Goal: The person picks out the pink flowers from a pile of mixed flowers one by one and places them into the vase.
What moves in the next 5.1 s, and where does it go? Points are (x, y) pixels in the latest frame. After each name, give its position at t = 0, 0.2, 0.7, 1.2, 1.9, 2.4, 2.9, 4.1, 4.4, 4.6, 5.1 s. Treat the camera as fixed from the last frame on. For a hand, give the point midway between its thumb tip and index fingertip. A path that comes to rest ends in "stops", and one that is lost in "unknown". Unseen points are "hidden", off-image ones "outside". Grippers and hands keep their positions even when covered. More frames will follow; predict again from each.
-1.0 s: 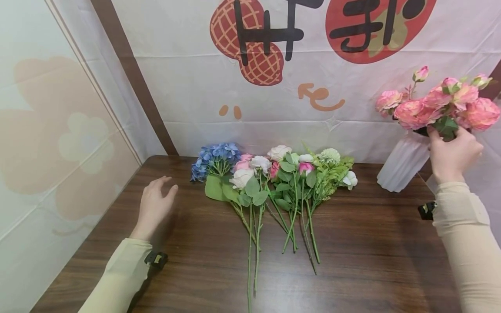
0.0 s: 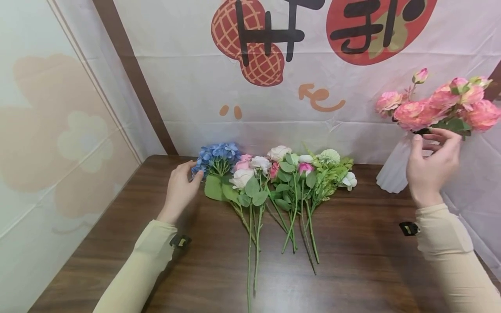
magenta rose: (304, 187) (304, 187) (304, 187) (304, 187) (304, 187) (304, 187) (304, 187) (295, 178) (292, 174) (291, 171) (287, 165)
left hand: (190, 166) (198, 164) (217, 160) (235, 158) (265, 163) (285, 174) (291, 179) (282, 170) (280, 163) (279, 158) (276, 151)
right hand: (416, 130) (389, 132) (356, 141) (341, 146) (328, 148) (321, 154) (323, 154) (322, 150) (318, 148) (315, 146) (307, 149)

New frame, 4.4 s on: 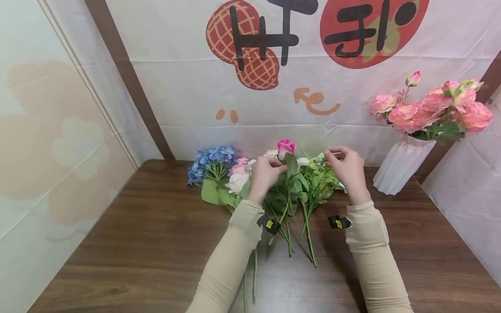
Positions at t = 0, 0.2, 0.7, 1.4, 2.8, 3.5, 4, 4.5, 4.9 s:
magenta rose: (288, 177) (286, 174) (282, 168) (289, 173) (281, 162) (291, 155) (294, 156) stops
left hand: (276, 166) (274, 161) (271, 154) (279, 158) (265, 148) (272, 144) (276, 143) stops
right hand: (314, 150) (311, 149) (303, 152) (276, 175) (294, 166) (292, 155) (287, 163) (291, 163) (292, 161)

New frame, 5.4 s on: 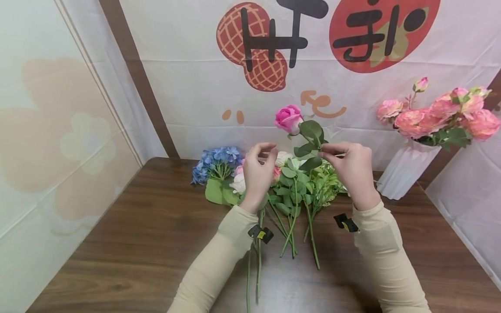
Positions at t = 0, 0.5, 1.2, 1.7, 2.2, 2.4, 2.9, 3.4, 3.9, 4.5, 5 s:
magenta rose: (315, 145) (340, 130) (364, 114) (379, 104) (399, 94) (412, 89) (428, 88) (440, 89) (448, 93) (446, 99) (447, 103)
left hand: (265, 147) (247, 152) (226, 159) (211, 165) (195, 168) (189, 170) (185, 170) stops
right hand: (310, 149) (333, 133) (356, 116) (372, 104) (388, 96) (398, 92) (412, 96) (421, 102) (425, 107) (423, 114) (423, 112)

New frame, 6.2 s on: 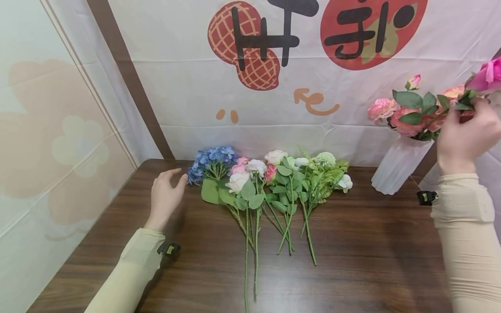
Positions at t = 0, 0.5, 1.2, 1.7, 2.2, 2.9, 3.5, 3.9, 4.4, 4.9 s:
magenta rose: (465, 98) (463, 96) (454, 102) (444, 101) (431, 100) (419, 105) (414, 111) (410, 115) (411, 117) (416, 118)
left hand: (173, 172) (172, 172) (170, 173) (167, 173) (166, 172) (163, 171) (162, 172) (162, 172) (163, 172) (171, 167)
right hand: (448, 97) (447, 98) (437, 103) (428, 103) (419, 106) (413, 112) (409, 117) (405, 119) (406, 121) (411, 121)

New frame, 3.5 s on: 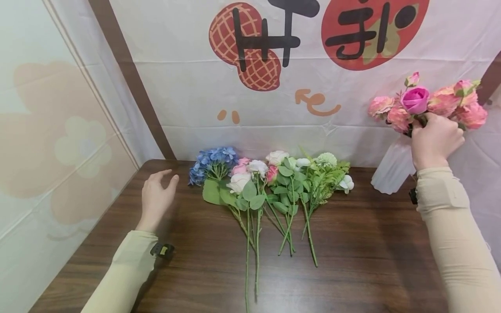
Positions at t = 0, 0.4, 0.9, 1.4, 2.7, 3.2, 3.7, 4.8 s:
left hand: (164, 173) (164, 172) (165, 172) (173, 168) (222, 160) (243, 165) (249, 174) (233, 186)
right hand: (410, 117) (407, 119) (408, 121) (413, 121) (353, 141) (327, 150) (315, 154) (314, 152)

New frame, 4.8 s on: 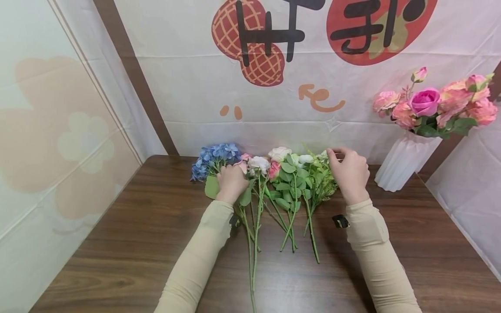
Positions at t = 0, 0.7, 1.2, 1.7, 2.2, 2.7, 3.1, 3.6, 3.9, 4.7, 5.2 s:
light pink rose: (245, 160) (245, 160) (245, 160) (246, 168) (248, 168) (250, 172) (252, 173) (254, 174) (255, 173) (259, 166) (263, 164)
white ruffled flower: (259, 165) (259, 165) (259, 165) (261, 162) (265, 162) (268, 166) (269, 167) (270, 166) (272, 166) (276, 163) (277, 163)
left hand: (235, 182) (239, 179) (236, 180) (236, 179) (238, 172) (239, 174) (241, 177) (242, 173) (243, 168) (251, 151) (254, 149)

